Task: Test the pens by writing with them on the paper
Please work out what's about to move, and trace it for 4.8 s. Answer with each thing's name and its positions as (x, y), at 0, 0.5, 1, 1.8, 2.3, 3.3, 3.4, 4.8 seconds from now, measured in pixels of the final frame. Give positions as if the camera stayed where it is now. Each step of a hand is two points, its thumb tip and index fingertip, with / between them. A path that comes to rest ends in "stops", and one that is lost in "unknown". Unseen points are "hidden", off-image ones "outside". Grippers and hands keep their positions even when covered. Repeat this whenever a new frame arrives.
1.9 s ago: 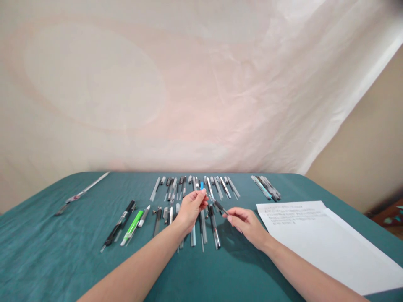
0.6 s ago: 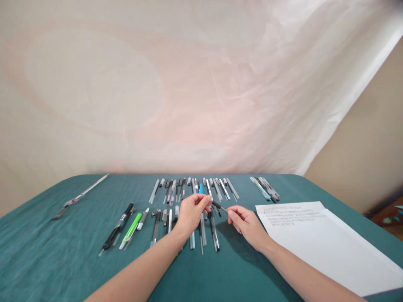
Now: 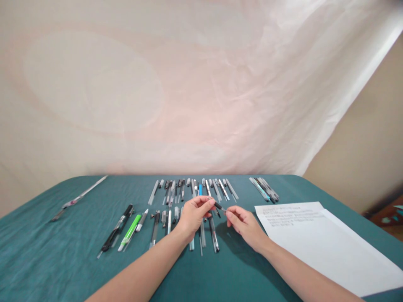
clear pen with black grip: (227, 212) (226, 211) (227, 211) (250, 215) (274, 202) (294, 208) (305, 215) (306, 221)
left hand: (214, 201)/(214, 202) (211, 199)/(211, 196) (210, 198)/(210, 195) (224, 207)/(227, 207) (250, 239)/(243, 258) outside/(277, 268) outside/(277, 268) (277, 286)/(271, 257)
right hand: (229, 213)/(227, 218) (230, 212)/(227, 217) (229, 215)/(228, 215) (240, 209)/(230, 201) (267, 205)/(264, 202) (285, 200)/(272, 199) (289, 210)/(284, 214) (289, 221)/(291, 227)

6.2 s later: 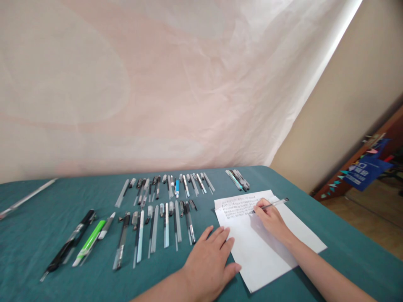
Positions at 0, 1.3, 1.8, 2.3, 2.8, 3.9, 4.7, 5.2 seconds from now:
clear pen with black grip: (269, 206) (192, 207) (210, 212) (217, 206) (212, 213) (213, 224) (198, 199) (234, 172)
clear pen cap with black clip: (194, 205) (193, 203) (200, 204) (190, 207) (191, 207) (189, 211) (178, 199) (222, 164)
left hand: (242, 267)/(239, 241) (218, 241)/(214, 244) (201, 207)/(201, 203) (190, 199)/(193, 203) (192, 200)/(193, 203) (193, 203)/(193, 206) (181, 196)/(181, 198) (190, 200)/(190, 205)
right hand: (256, 207)/(258, 213) (201, 205)/(196, 194) (209, 208)/(211, 194) (216, 202)/(208, 202) (209, 211)/(203, 208) (206, 217)/(197, 210) (222, 200)/(220, 200) (247, 180)/(247, 182)

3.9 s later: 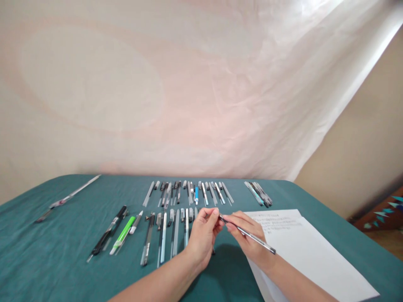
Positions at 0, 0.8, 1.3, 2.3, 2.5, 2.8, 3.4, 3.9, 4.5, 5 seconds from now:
clear pen with black grip: (247, 234) (227, 207) (260, 185) (272, 197) (269, 195) stops
clear pen with black grip: (210, 234) (210, 234) (210, 234) (210, 234) (210, 234) (210, 234) (215, 230) (219, 222) (217, 223) (212, 227)
clear pen cap with black clip: (220, 218) (206, 205) (246, 174) (263, 187) (260, 185) stops
thin pen ink refill: hidden hidden hidden hidden hidden hidden hidden hidden (215, 221) (189, 192)
left hand: (218, 210)/(216, 214) (205, 202)/(204, 204) (214, 207)/(214, 213) (213, 205)/(215, 213) (202, 197)/(206, 207) (190, 193)/(197, 208) (189, 197)/(200, 208) (206, 202)/(205, 204) (209, 200)/(209, 204) (183, 181)/(184, 185)
right hand: (231, 227)/(222, 218) (246, 212)/(243, 212) (271, 194)/(270, 196) (277, 200)/(277, 204) (274, 197)/(273, 197) (241, 207)/(239, 205) (222, 234)/(216, 222) (223, 227)/(221, 226) (216, 223)/(217, 228) (215, 233)/(213, 240)

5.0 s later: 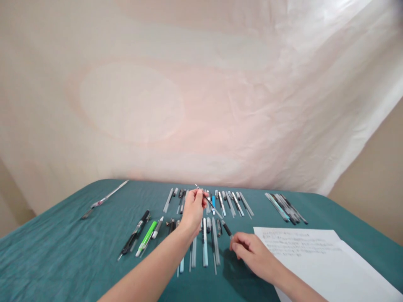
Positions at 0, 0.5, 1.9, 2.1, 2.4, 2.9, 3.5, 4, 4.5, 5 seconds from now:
small silver pen tip cone: hidden hidden hidden hidden hidden (213, 205) (222, 207) (226, 212) stops
left hand: (203, 189)/(204, 194) (203, 189)/(204, 193) (222, 233)/(222, 235) (224, 237)/(223, 237) (225, 241)/(226, 241) (222, 208)/(222, 211) (219, 205)/(220, 207) (224, 207)/(224, 210) (226, 209)/(227, 214) (226, 209)/(227, 214)
right hand: (236, 246)/(234, 254) (236, 245)/(234, 254) (235, 234)/(233, 240) (235, 234)/(233, 240) (235, 234)/(233, 240) (236, 234)/(233, 237) (233, 239)/(231, 244) (233, 238)/(230, 244) (234, 238)/(233, 239) (234, 235)/(240, 242)

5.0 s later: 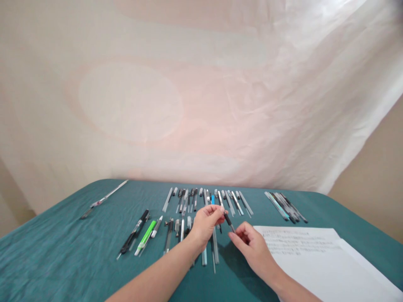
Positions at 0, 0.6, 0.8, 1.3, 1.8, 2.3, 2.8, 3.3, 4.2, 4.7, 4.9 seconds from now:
clear pen with black grip: (235, 233) (235, 233) (234, 232) (233, 232) (231, 231) (232, 230) (244, 236) (297, 208) (339, 249) stops
small silver pen tip cone: (224, 211) (224, 211) (223, 211) (222, 210) (221, 210) (222, 210) (227, 212) (267, 205) (308, 249) stops
left hand: (224, 208)/(226, 213) (225, 209)/(226, 212) (225, 208)/(225, 212) (223, 207)/(224, 211) (221, 207)/(223, 210) (222, 207)/(225, 210) (226, 208)/(230, 210) (279, 282)/(281, 270) outside/(289, 283) unknown
right hand: (233, 234)/(238, 241) (232, 234)/(235, 235) (235, 230)/(233, 241) (234, 232)/(231, 238) (233, 233)/(232, 239) (234, 233)/(231, 238) (240, 237)/(232, 218) (278, 205)/(273, 206) (317, 244)/(320, 253) stops

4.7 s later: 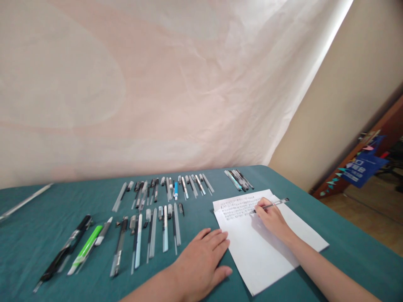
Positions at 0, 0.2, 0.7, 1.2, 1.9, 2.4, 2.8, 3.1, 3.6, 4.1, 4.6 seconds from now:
clear pen with black grip: (270, 206) (270, 205) (270, 205) (273, 205) (233, 219) (218, 224) (216, 231) (219, 228) (218, 227) (222, 228) (222, 222)
clear pen cap with black clip: (181, 209) (181, 209) (181, 209) (181, 209) (181, 209) (181, 209) (189, 223) (189, 209) (182, 208) (188, 214) (195, 219)
small silver pen tip cone: (253, 212) (252, 211) (252, 211) (253, 210) (208, 213) (199, 207) (195, 214) (200, 203) (200, 202) (196, 216) hidden
right hand: (257, 207)/(259, 212) (257, 207)/(260, 213) (258, 206)/(260, 213) (259, 205)/(261, 211) (217, 216)/(212, 217) (210, 219)/(204, 211) (207, 228)/(202, 223) (216, 230)/(206, 216) (214, 229)/(208, 219) (214, 231)/(207, 225) (215, 224)/(210, 220)

